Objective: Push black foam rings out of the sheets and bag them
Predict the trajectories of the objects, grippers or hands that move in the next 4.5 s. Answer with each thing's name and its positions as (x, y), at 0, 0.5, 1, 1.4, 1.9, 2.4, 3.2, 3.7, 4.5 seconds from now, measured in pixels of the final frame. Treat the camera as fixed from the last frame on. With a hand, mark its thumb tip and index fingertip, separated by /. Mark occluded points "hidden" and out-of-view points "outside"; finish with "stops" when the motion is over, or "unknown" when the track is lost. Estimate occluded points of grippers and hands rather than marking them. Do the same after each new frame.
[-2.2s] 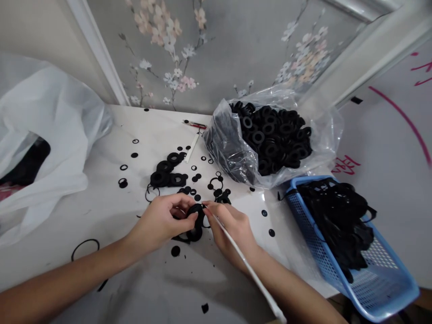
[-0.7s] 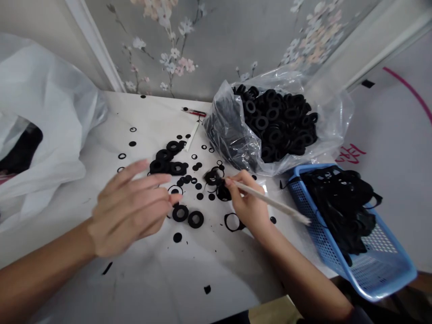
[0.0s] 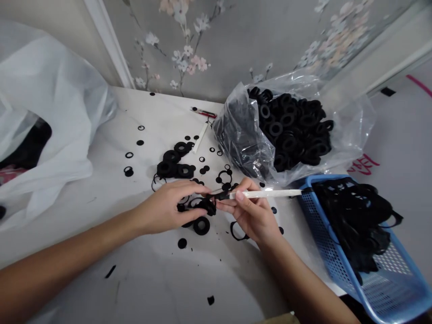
white-handled craft knife: (261, 194) (256, 192) (257, 191) (252, 195) (256, 196) (288, 200) (213, 249) (242, 244) hidden
black foam ring: (185, 219) (185, 219) (185, 219) (185, 219) (185, 219) (185, 219) (188, 208) (192, 197) hidden
black foam ring: (201, 226) (201, 226) (201, 226) (201, 226) (201, 226) (201, 226) (203, 226) (227, 203) hidden
black foam ring: (207, 206) (210, 207) (194, 198) (178, 200) (168, 200) hidden hidden (180, 198) hidden
left hand: (205, 210)/(210, 193) (204, 212)/(207, 185) (192, 195)/(200, 186) (176, 203)/(191, 201) (173, 198)/(183, 204) (192, 190)/(185, 201) (175, 227)/(199, 222) (197, 207)/(209, 189) unknown
right hand: (236, 193)/(239, 197) (239, 185)/(242, 194) (242, 184)/(245, 193) (237, 190)/(239, 197) (239, 192)/(243, 198) (245, 181)/(248, 187) (200, 238)/(200, 208) (221, 211)/(222, 192) unknown

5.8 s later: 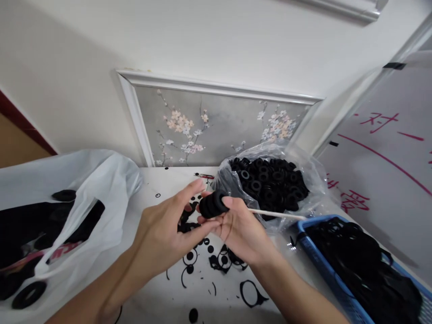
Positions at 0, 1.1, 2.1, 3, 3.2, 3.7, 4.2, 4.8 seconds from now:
white-handled craft knife: (271, 214) (287, 183) (269, 258) (261, 267) (262, 268) (261, 271) (255, 262) (257, 263)
black foam ring: (239, 250) (239, 250) (207, 260) (208, 268) stops
black foam scrap web: hidden hidden (205, 245) (195, 266) (195, 268) stops
left hand: (212, 217)/(206, 184) (202, 210)/(200, 188) (205, 254)/(205, 243) (207, 267)/(205, 246) (206, 267)/(204, 247) (206, 268)/(204, 248) (206, 268)/(203, 248) (206, 271)/(205, 251)
right hand: (218, 200)/(203, 200) (279, 172)/(288, 160) (230, 247)/(234, 250) (222, 264)/(227, 265) stops

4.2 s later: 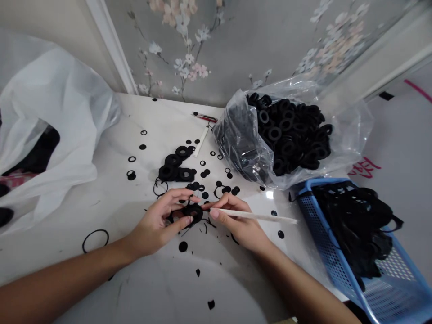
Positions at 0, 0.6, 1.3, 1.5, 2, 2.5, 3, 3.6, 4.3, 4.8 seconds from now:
white-handled craft knife: (251, 215) (253, 216) (264, 225) (261, 232) (278, 219) (244, 270) (226, 253) (245, 282) (240, 293) (279, 272)
black foam ring: (193, 213) (193, 214) (201, 209) (198, 214) (190, 203) (196, 219) (196, 225) (197, 221) (203, 230) (209, 240)
black foam scrap web: (178, 212) (177, 215) (180, 213) (178, 198) (167, 193) (175, 205) (176, 213) (179, 213) (182, 213) (180, 217)
left hand: (193, 215)/(191, 195) (192, 217)/(193, 199) (195, 216)/(199, 205) (195, 217)/(197, 209) (188, 210)/(190, 200) (197, 224)/(201, 217) (198, 229)/(197, 221) (196, 219)/(192, 217) (194, 234)/(212, 234) (187, 240)/(199, 244)
right hand: (211, 212)/(216, 214) (211, 213)/(215, 214) (217, 214)/(218, 210) (214, 220)/(215, 217) (231, 192)/(231, 190) (203, 220)/(203, 221) (212, 220)/(200, 222) (206, 229)/(209, 231) (200, 257)/(198, 251) (214, 248)/(217, 234)

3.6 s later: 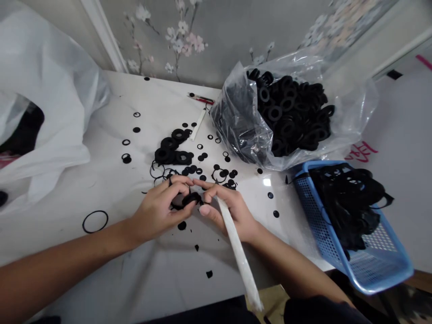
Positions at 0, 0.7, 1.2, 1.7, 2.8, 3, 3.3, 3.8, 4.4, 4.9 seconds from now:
white-handled craft knife: (238, 252) (233, 261) (271, 241) (267, 203) (302, 198) (357, 237) (303, 129) (243, 189) (237, 172) (238, 175)
black foam ring: (192, 200) (197, 207) (203, 214) (223, 183) (226, 182) (253, 170) (330, 115) hidden hidden hidden
black foam scrap web: (175, 196) (178, 196) (177, 198) (179, 191) (173, 223) (177, 225) stops
black foam ring: (178, 135) (178, 135) (178, 135) (178, 135) (178, 135) (178, 135) (178, 135) (172, 143) (179, 175) (180, 178)
left hand: (191, 199)/(187, 198) (190, 212)/(207, 211) (182, 217)/(193, 220) (191, 215)/(183, 222) (176, 242)/(191, 212) (169, 181)/(169, 162) (174, 150)/(160, 136) (183, 150)/(179, 138) (188, 183)/(182, 169) (190, 188)/(186, 173)
right hand: (201, 207)/(204, 209) (195, 232)/(193, 227) (209, 223)/(211, 210) (225, 181)/(227, 169) (236, 176)/(222, 172) (268, 170)/(257, 158) (306, 109)/(317, 95) (222, 157)/(215, 161) (197, 171)/(205, 176) (196, 174)/(201, 179)

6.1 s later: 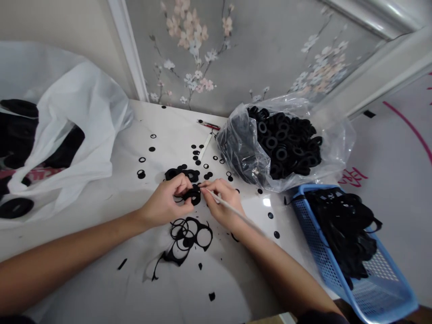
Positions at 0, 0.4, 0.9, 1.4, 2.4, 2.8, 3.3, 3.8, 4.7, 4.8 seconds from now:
white-handled craft knife: (235, 210) (238, 211) (247, 196) (265, 192) (246, 190) (250, 192) (259, 211) (243, 220) (253, 200) (251, 200)
black foam ring: (192, 195) (194, 195) (188, 188) (193, 202) (189, 218) stops
black foam ring: hidden hidden hidden (189, 175) (190, 183) (194, 191) (194, 195) (196, 196) (186, 208) (190, 212)
left hand: (190, 198)/(177, 193) (190, 197)/(202, 189) (181, 191)/(187, 195) (193, 202)/(197, 202) (189, 190)/(193, 174) (194, 197)/(198, 183) (201, 198)/(196, 184) (197, 200)/(200, 188) (195, 210)/(195, 211) (194, 202)/(196, 198)
right hand: (204, 191)/(205, 196) (206, 191)/(206, 196) (223, 177)/(224, 185) (222, 176)/(226, 182) (209, 184)/(214, 191) (212, 185)/(217, 192) (209, 196)/(213, 198) (212, 189)/(209, 195) (217, 181)/(219, 184) (214, 183)/(217, 186)

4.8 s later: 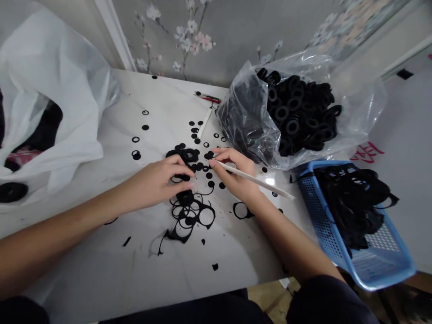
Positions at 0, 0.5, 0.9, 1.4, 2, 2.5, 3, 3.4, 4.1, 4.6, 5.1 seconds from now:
white-handled craft knife: (252, 178) (240, 168) (246, 174) (237, 193) (249, 182) (260, 171) (250, 170) (259, 171) (258, 174) (242, 206) (261, 171)
black foam ring: (173, 157) (188, 174) (189, 178) (190, 180) (189, 168) (185, 185) stops
black foam ring: hidden hidden hidden hidden (180, 153) (180, 153) (173, 156) (185, 170) (186, 174) (189, 177) (181, 176)
small black foam sheet piece: (190, 156) (190, 156) (190, 156) (190, 156) (190, 156) (190, 156) (189, 154) (204, 173) (204, 183) (199, 176) (206, 149)
left hand: (192, 182)/(193, 178) (193, 182)/(191, 168) (200, 188)/(192, 168) (194, 180)/(188, 164) (182, 175)/(187, 167) (191, 176)/(192, 179) (179, 164)/(175, 153) (182, 181)/(193, 159) (186, 186)/(194, 155) (194, 180)/(192, 155) (181, 176)/(185, 178)
right hand: (212, 162)/(215, 165) (201, 169)/(207, 173) (201, 172)/(208, 175) (205, 170)/(205, 177) (222, 157)/(222, 164) (219, 155)/(222, 160) (210, 160)/(212, 164) (210, 168)/(214, 170) (206, 170)/(210, 171) (205, 173)/(200, 176) (226, 150)/(225, 156)

